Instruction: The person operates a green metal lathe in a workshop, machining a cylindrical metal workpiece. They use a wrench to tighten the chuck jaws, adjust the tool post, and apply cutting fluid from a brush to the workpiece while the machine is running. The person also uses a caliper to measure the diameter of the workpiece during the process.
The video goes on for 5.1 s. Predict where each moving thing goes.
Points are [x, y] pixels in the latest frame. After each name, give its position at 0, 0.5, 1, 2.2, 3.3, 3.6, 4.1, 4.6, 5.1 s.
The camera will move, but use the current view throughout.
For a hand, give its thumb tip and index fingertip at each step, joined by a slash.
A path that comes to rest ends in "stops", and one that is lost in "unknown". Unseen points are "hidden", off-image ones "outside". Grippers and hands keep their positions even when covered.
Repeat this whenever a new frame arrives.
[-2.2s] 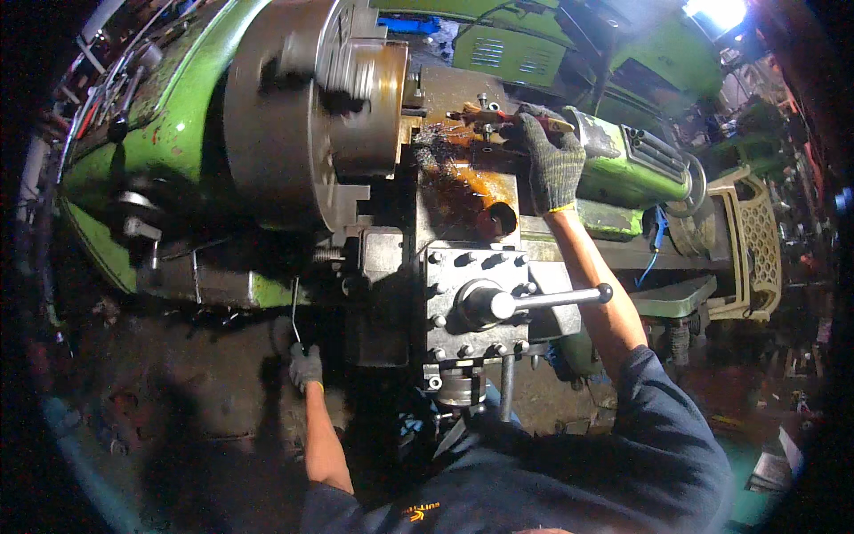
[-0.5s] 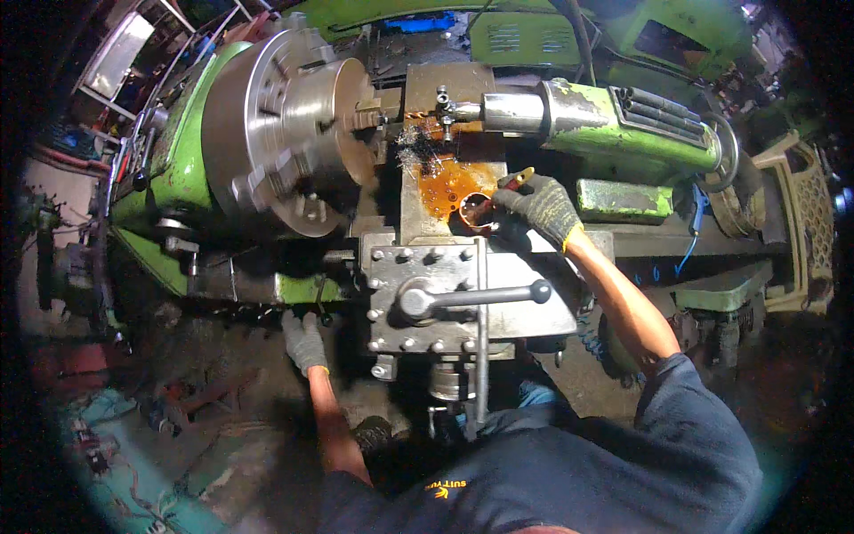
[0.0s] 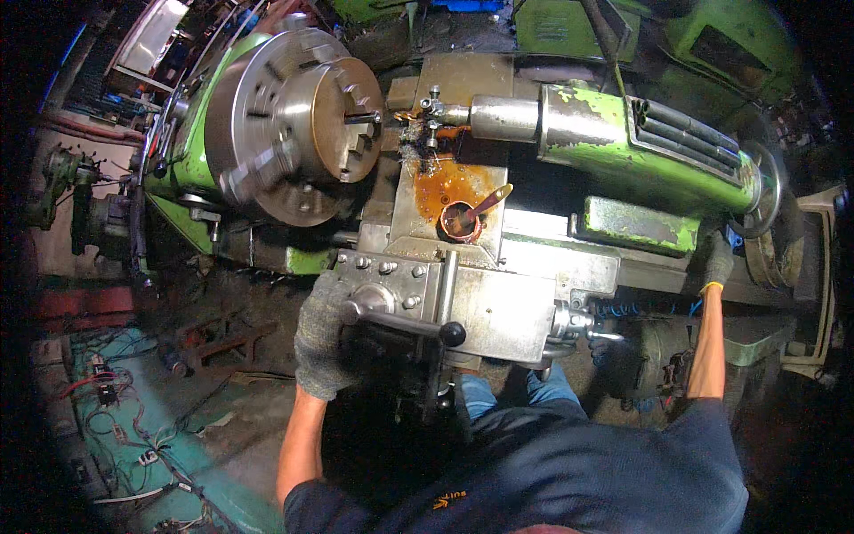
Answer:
green lathe tailstock: [638, 150] [666, 163] [696, 171] [651, 157] [647, 146] stops
left hand: [373, 333]/[350, 288] [349, 335]/[342, 304] [356, 355]/[352, 328] unknown
right hand: [712, 233]/[717, 226] [702, 227]/[706, 224] [704, 239]/[709, 237] [691, 221]/[694, 221] [421, 274]/[452, 261] [431, 273]/[469, 276] [433, 270]/[469, 276] [466, 262]/[494, 300] [465, 258]/[494, 277]

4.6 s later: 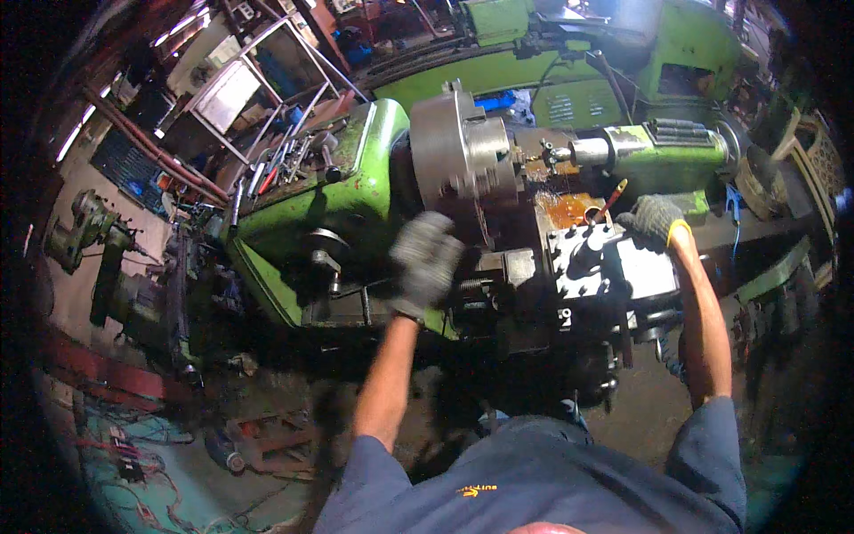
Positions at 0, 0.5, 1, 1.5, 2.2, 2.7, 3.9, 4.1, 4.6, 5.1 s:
left hand: [452, 239]/[445, 221] [338, 153]/[339, 152] [335, 146]/[335, 141] [342, 150]/[338, 143] [346, 144]/[346, 143] [341, 145]/[341, 139] [337, 151]/[334, 143] [344, 146]/[341, 137] stops

